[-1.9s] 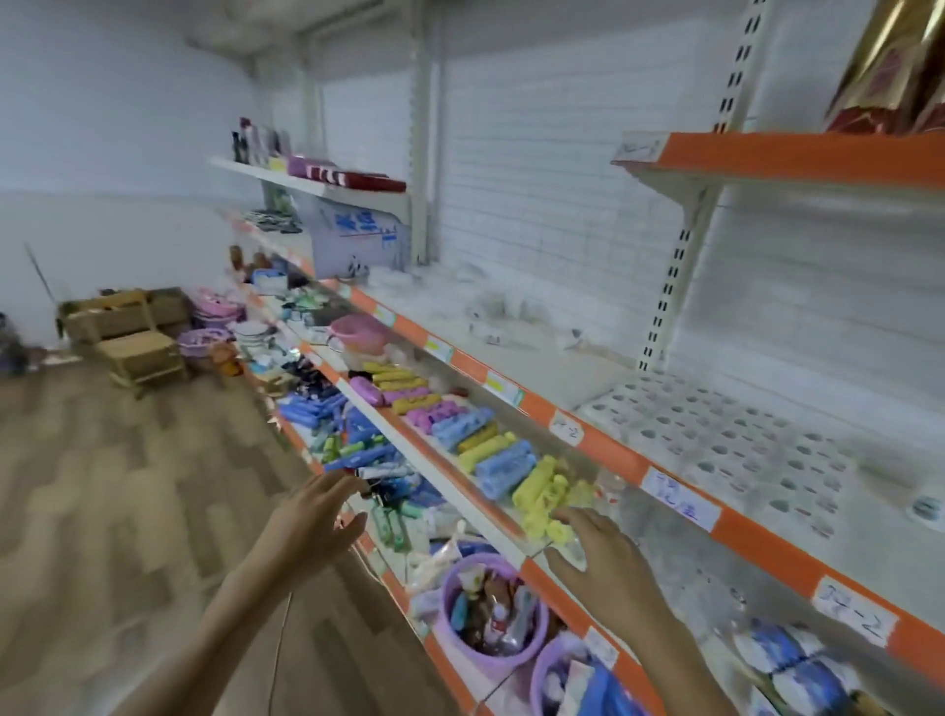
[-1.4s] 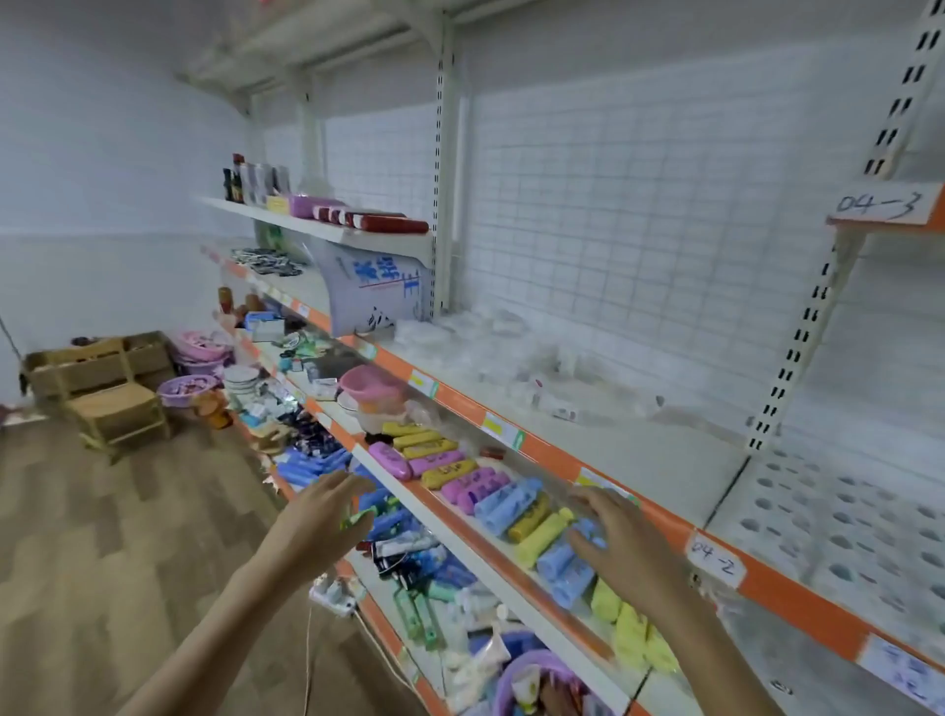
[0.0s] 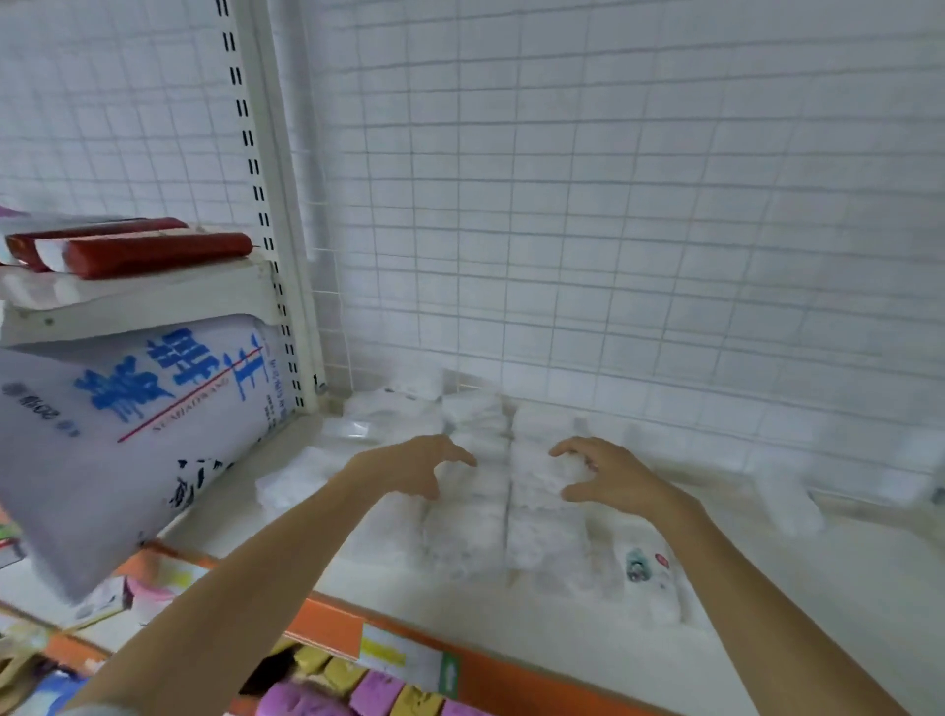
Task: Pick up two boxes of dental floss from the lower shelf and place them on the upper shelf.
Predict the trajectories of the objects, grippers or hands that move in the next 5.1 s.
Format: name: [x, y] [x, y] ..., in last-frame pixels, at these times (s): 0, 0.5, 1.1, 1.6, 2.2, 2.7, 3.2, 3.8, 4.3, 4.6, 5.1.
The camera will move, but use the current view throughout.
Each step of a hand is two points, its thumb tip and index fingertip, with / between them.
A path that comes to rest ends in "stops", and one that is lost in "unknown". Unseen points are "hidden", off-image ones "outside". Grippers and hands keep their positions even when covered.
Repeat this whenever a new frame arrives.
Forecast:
clear dental floss box: [475, 481] [480, 476] [475, 472] [475, 468] [500, 442] [760, 594] outside outside outside outside outside
clear dental floss box: [543, 464] [536, 458] [560, 458] [565, 460] [628, 495] outside hidden outside outside outside outside
left hand: [431, 489]/[471, 458] [461, 478]/[475, 460] [465, 459]/[475, 447] [461, 495]/[471, 440] [489, 471]/[496, 412] [753, 653]/[755, 546] outside outside outside outside outside
right hand: [561, 493]/[548, 454] [551, 468]/[549, 448] [587, 430]/[577, 434] [552, 495]/[573, 447] [621, 530]/[646, 466] outside unknown

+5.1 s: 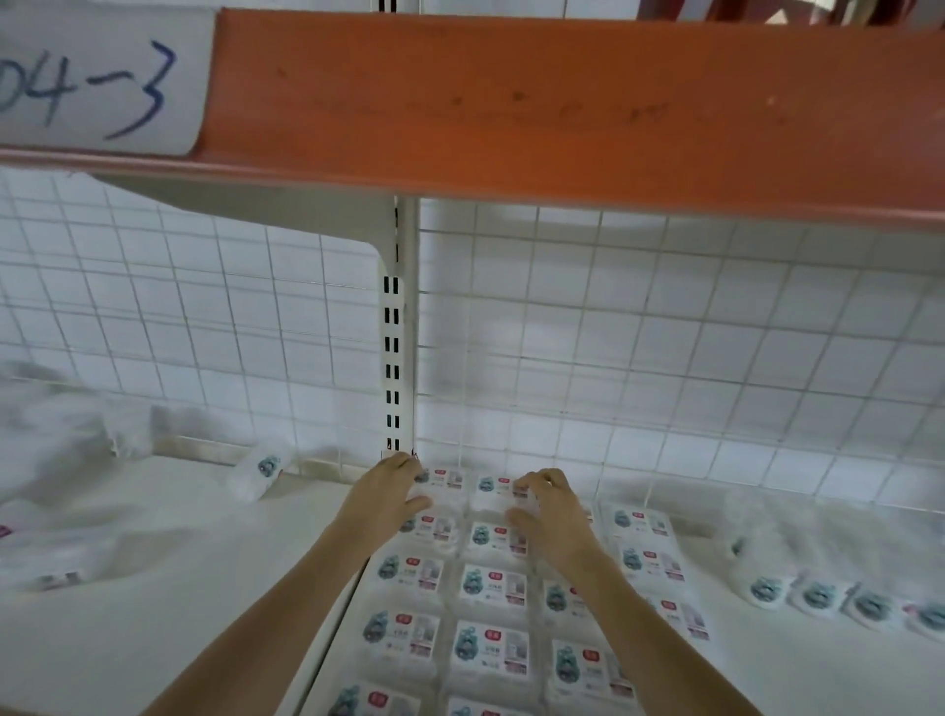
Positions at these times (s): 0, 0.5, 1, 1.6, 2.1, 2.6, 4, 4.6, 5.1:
left hand: [434, 494]/[426, 470] [421, 500]/[418, 460] outside unknown
right hand: [510, 503]/[514, 480] [529, 512]/[536, 476] outside outside outside outside outside outside outside

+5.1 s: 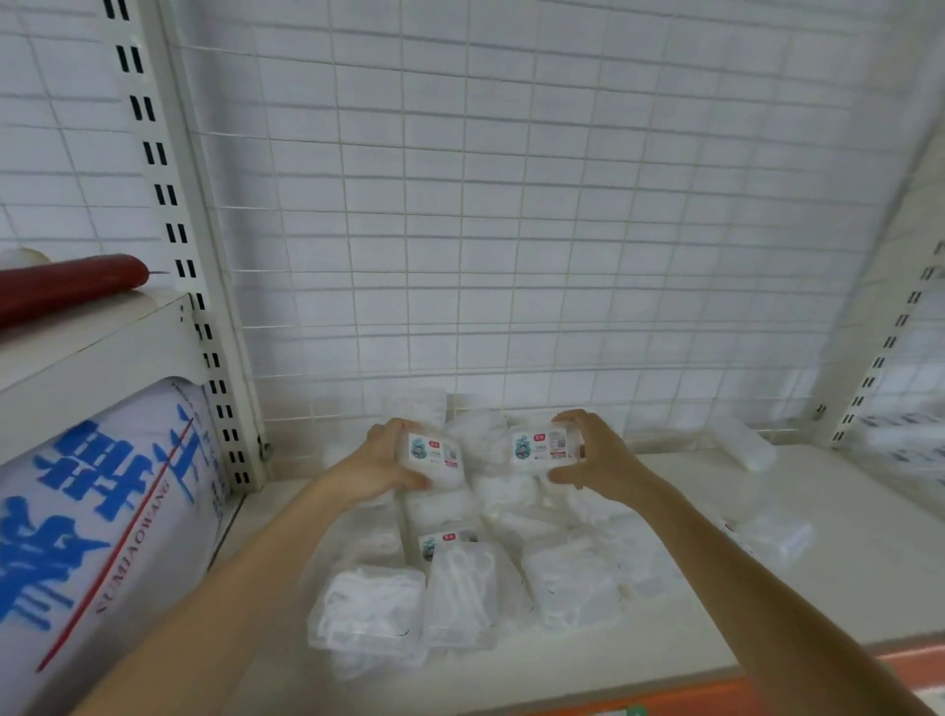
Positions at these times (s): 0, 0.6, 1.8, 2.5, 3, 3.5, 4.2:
clear dental floss box: [433, 456] [634, 453] outside outside outside outside outside
clear dental floss box: [543, 446] [878, 523] outside outside outside outside outside
left hand: [428, 493]/[421, 440] [624, 484]/[634, 415] outside outside outside/[943, 398] outside/[930, 403] outside
right hand: [549, 477]/[553, 425] [889, 568]/[899, 488] outside outside outside outside outside

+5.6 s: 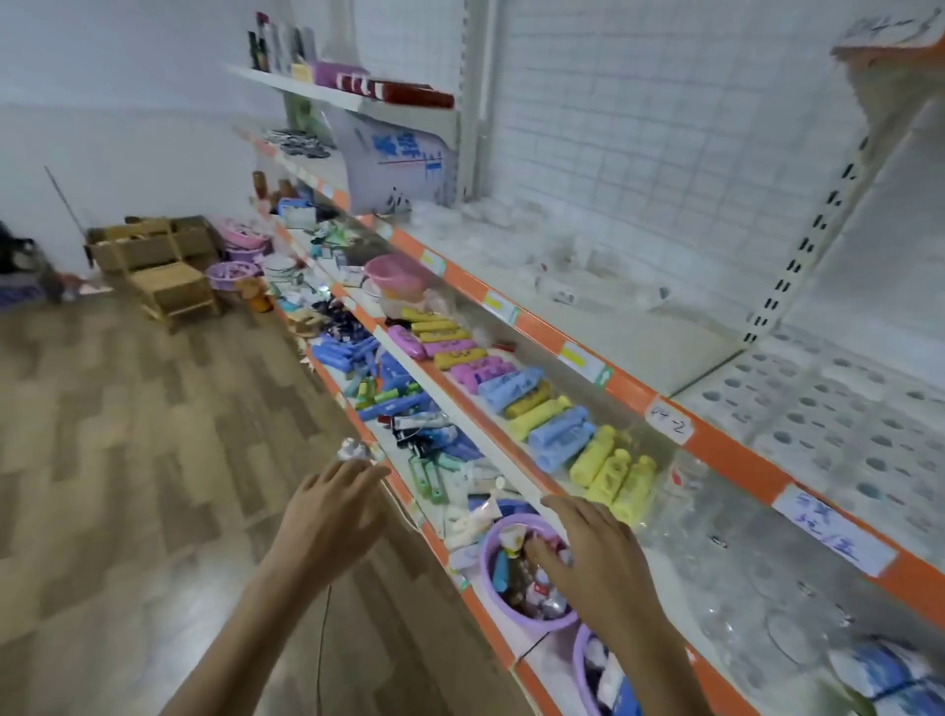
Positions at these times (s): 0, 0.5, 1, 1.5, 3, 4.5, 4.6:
clear dental floss box: hidden hidden hidden hidden [487, 223] [514, 235] [523, 266]
clear dental floss box: hidden hidden hidden hidden [504, 226] [548, 288] [547, 319]
left hand: [385, 515]/[383, 490] [281, 373]/[282, 366] [360, 289]/[363, 287] [456, 187]/[464, 177] [475, 230]/[498, 216] [493, 240]/[527, 226] [501, 267]/[541, 257]
right hand: [532, 531]/[538, 492] [380, 376]/[392, 345] [449, 289]/[461, 291] [501, 205]/[509, 194] [508, 220]/[513, 216] [529, 306]/[567, 275] [523, 338]/[567, 308]

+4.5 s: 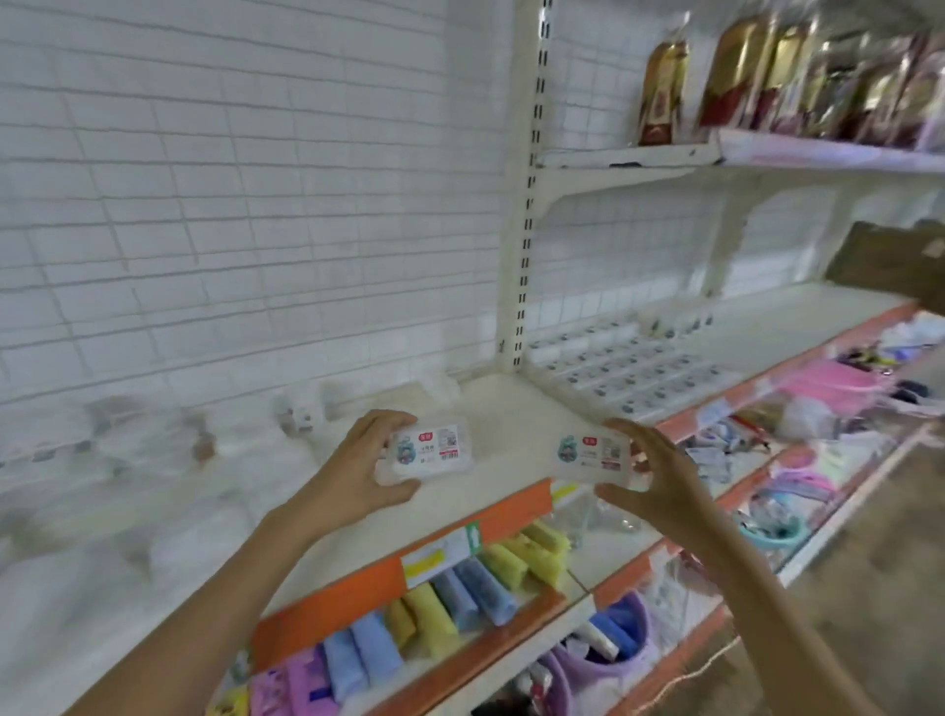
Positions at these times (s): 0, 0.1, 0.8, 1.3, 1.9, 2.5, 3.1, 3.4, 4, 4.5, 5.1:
clear dental floss box: [430, 449] [504, 467] [716, 416] [667, 341] [629, 337] [624, 341] [625, 340] [625, 340] [625, 340] hidden hidden
clear dental floss box: [591, 453] [661, 475] [874, 485] [761, 368] [658, 332] [649, 333] [649, 332] [649, 332] [649, 332] hidden hidden
left hand: [422, 486]/[421, 422] [499, 498]/[495, 438] [719, 438]/[705, 393] [666, 354]/[656, 322] [634, 343]/[609, 326] [626, 349]/[609, 336] [629, 347]/[605, 331] [668, 362]/[657, 352] [850, 524]/[820, 516] outside outside
right hand: [599, 490]/[602, 423] [670, 516]/[674, 445] [882, 522]/[893, 466] [772, 386]/[770, 348] [672, 341]/[654, 319] [659, 336]/[648, 327] [663, 340]/[651, 321] [730, 355]/[715, 342] [865, 499]/[840, 471] [871, 672]/[818, 659] outside

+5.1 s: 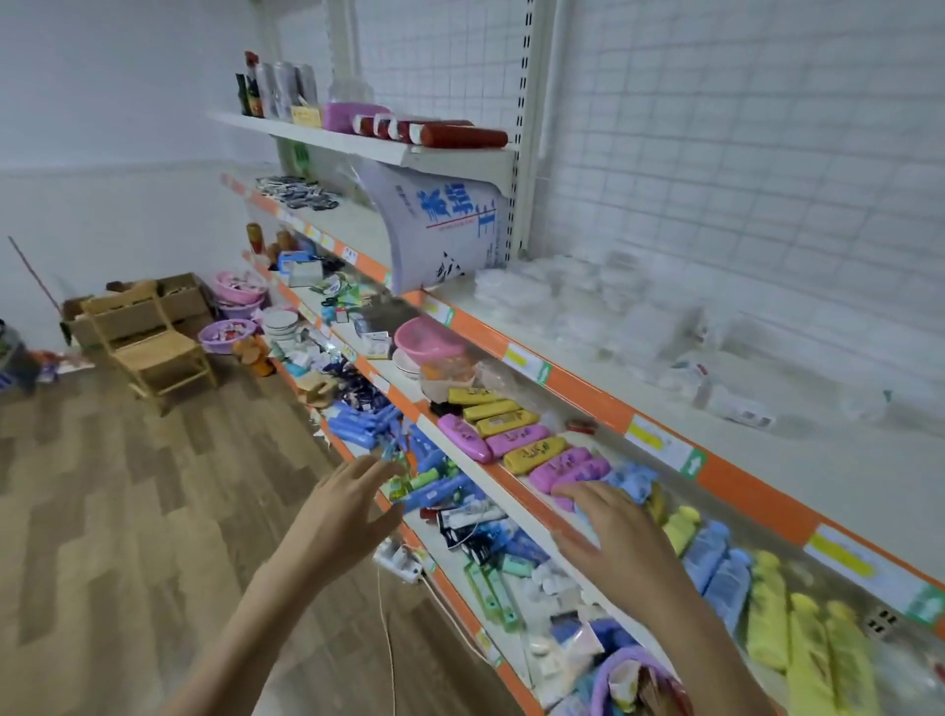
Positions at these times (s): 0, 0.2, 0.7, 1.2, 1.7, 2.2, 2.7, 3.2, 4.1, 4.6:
clear dental floss box: hidden hidden hidden [510, 278] [508, 259] [507, 272] [508, 276] [505, 275] [507, 254] [577, 320]
clear dental floss box: hidden hidden hidden [539, 281] [548, 272] [549, 284] [544, 287] [538, 285] [572, 272] [699, 419]
left hand: [402, 505]/[406, 471] [441, 397]/[445, 371] [489, 285]/[493, 252] [509, 295]/[520, 271] [509, 247]/[516, 248] [506, 265]/[517, 259] [502, 286]/[518, 265] [497, 286]/[513, 265] [495, 270]/[507, 236] [565, 341]/[594, 294]
right hand: [548, 520]/[545, 479] [569, 403]/[571, 380] [514, 302]/[521, 268] [527, 288]/[533, 274] [560, 260]/[564, 246] [538, 295]/[568, 269] [525, 290]/[550, 277] [525, 299]/[523, 278] [572, 288]/[584, 249] [682, 447]/[723, 396]

